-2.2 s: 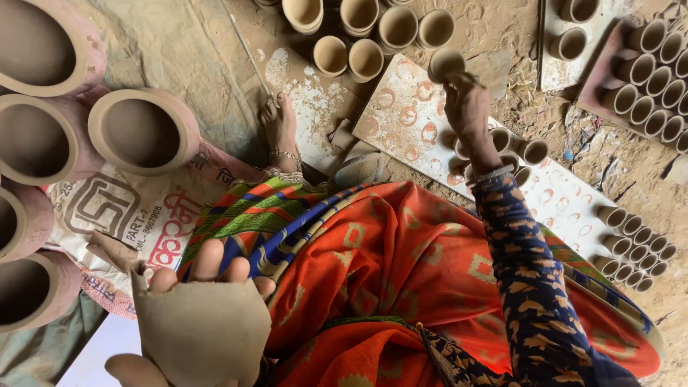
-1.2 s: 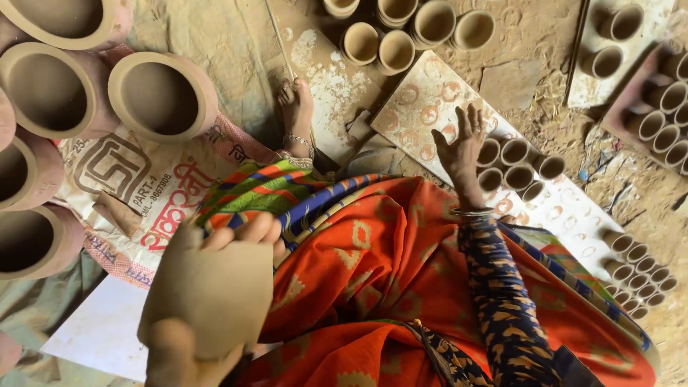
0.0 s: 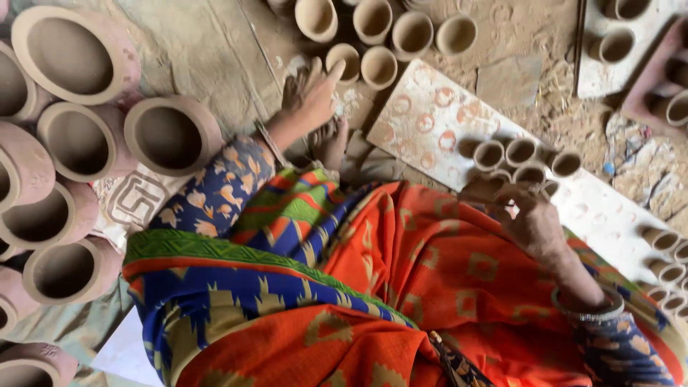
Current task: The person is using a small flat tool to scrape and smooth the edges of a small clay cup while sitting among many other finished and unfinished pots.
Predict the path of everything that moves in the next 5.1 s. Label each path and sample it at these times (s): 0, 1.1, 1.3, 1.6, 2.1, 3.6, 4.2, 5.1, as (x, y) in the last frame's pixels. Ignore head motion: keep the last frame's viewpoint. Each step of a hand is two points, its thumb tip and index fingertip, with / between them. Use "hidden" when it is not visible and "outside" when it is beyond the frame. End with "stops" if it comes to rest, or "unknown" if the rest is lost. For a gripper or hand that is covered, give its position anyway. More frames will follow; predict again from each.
flat scraping tool: (486, 193) (463, 182) (462, 183) (456, 183) (455, 182) (455, 186) stops
small clay cup: (342, 62) (252, 60) (271, 73) (295, 61) (289, 62) (248, 52) stops
small clay cup: hidden (348, 63) (348, 63) (348, 63) (348, 63) (348, 63) (315, 103) (366, 103)
left hand: (328, 102)/(337, 69) (252, 86)/(287, 84) (261, 81)/(289, 83) (320, 80)/(295, 63) (302, 78)/(291, 65) (368, 92)/(353, 60) (296, 85)/(307, 91) (410, 245)/(411, 226)
right hand: (492, 207)/(499, 201) (478, 193)/(481, 183) (476, 193)/(479, 184) (474, 196)/(477, 187) (475, 197)/(478, 187) (472, 199)/(475, 190) (472, 199)/(474, 190) (470, 204)/(472, 196)

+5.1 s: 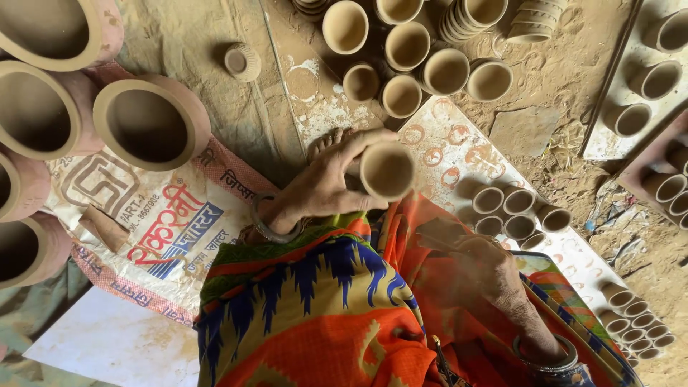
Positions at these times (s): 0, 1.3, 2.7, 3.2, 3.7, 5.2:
flat scraping tool: (443, 236) (447, 233) (446, 225) (469, 224) (520, 248) hidden
small clay cup: (387, 170) (272, 96) hidden hidden hidden hidden
small clay cup: (345, 27) (376, 55) (269, 84) (290, 62) stops
left hand: (404, 365)/(408, 334) (357, 64)/(384, 72) (269, 104)/(252, 68) (256, 88)/(241, 33) (182, 309)/(179, 288) unknown
right hand: (458, 256)/(462, 248) (462, 256)/(466, 250) (460, 246)/(465, 238) (478, 252)/(487, 241) (548, 271)/(558, 262) unknown

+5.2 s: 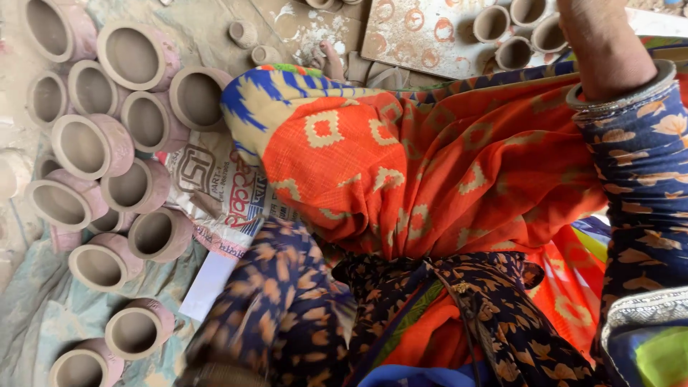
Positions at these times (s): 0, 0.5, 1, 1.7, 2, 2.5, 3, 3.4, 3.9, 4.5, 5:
flat scraping tool: hidden hidden hidden hidden outside outside outside (441, 14) (381, 13) (403, 2) outside
small ribbed clay cup: (491, 24) (491, 24) (491, 24) (491, 24) (491, 24) (491, 24) (481, 25) (475, 26) (469, 27) (462, 5) (476, 11)

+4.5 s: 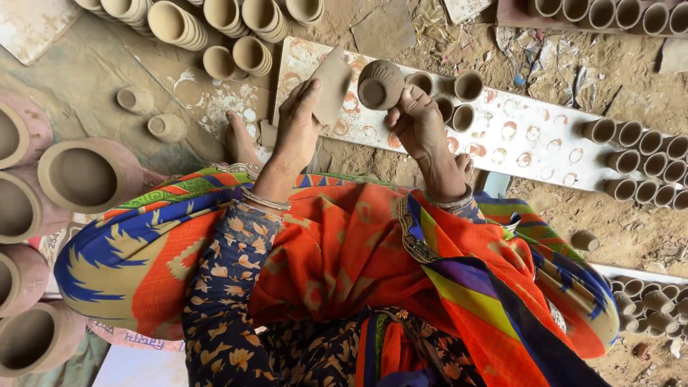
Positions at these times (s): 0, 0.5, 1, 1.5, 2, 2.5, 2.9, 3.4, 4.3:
flat scraping tool: (330, 86) (360, 88) (354, 91) (391, 110) (376, 109) (371, 64) (351, 76) (392, 115) (378, 100)
small ribbed clay cup: (381, 85) (398, 97) (393, 94) (402, 102) (396, 103) (384, 109) (384, 105) (406, 108) (392, 107)
left hand: (314, 86)/(322, 78) (365, 101)/(367, 87) (371, 124)/(371, 105) (400, 136)/(386, 85) (389, 122)/(378, 81) (364, 65)/(384, 32) (355, 86)/(358, 65) (393, 131)/(384, 83) (386, 106)/(379, 64)
right hand: (407, 91)/(400, 96) (431, 99)/(402, 91) (410, 112)/(397, 96) (395, 123)/(391, 114) (388, 125)/(386, 124) (384, 128)/(384, 125) (401, 126)/(395, 104) (396, 134)/(393, 111) (392, 134)/(387, 123)

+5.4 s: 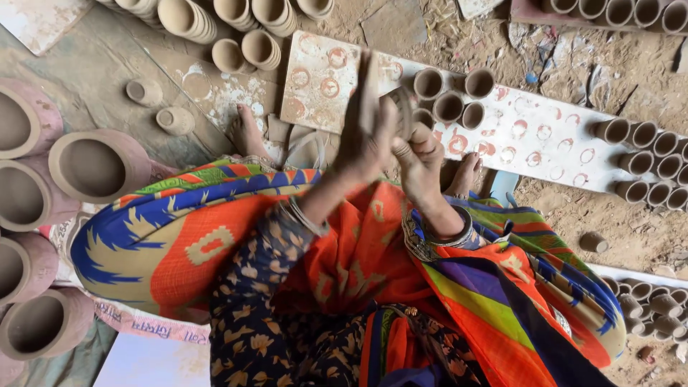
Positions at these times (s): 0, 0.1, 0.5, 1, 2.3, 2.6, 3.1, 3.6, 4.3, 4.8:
flat scraping tool: (369, 91) (361, 71) (345, 94) (382, 126) (410, 132) (389, 102) (406, 119) (381, 81) (409, 110) (387, 107)
small ribbed clay cup: (398, 113) (389, 120) (373, 131) hidden (425, 107) (433, 109) (431, 109) (413, 118) (424, 113) (410, 117)
left hand: (401, 112)/(369, 58) (373, 83)/(371, 43) (357, 92)/(363, 61) (377, 116)/(367, 76) (416, 146)/(423, 103) (392, 104)/(398, 65) (417, 132)/(416, 93) (375, 84)/(397, 51) (409, 118)/(412, 77) (391, 116)/(395, 76)
right hand: (396, 139)/(393, 136) (388, 149)/(386, 141) (377, 153)/(380, 151) (384, 152)/(385, 145) (419, 133)/(421, 118) (433, 137)/(436, 112) (430, 128)/(432, 113) (426, 138)/(420, 108) (413, 137)/(414, 121) (413, 140)/(411, 125)

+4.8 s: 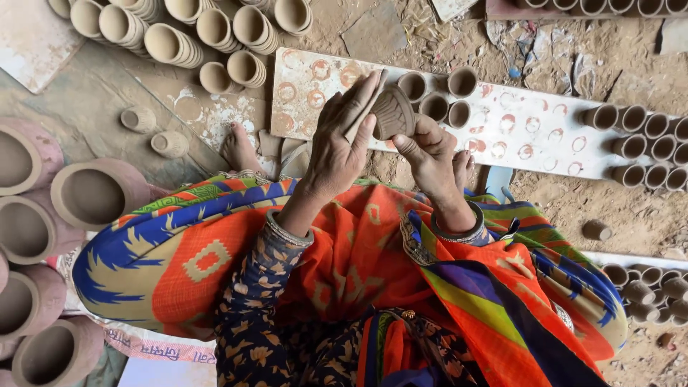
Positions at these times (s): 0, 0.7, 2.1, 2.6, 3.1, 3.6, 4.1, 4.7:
flat scraping tool: (367, 105) (383, 106) (369, 113) (366, 79) (359, 98) (382, 98) (386, 111) (378, 109)
small ribbed clay cup: (392, 114) (396, 119) (385, 120) (370, 128) (384, 127) (398, 136) hidden hidden
left hand: (371, 114)/(372, 74) (388, 120)/(390, 81) (383, 137)/(374, 89) (352, 83)/(364, 70) (346, 103)/(374, 72) (390, 118)/(384, 77) (393, 125)/(384, 88) (386, 119)/(377, 86)
right hand: (397, 137)/(394, 122) (377, 148)/(385, 127) (370, 154)/(372, 125) (377, 158)/(375, 146) (390, 157)/(386, 135) (386, 154)/(383, 139) (387, 155)/(383, 143) (392, 149)/(389, 140)

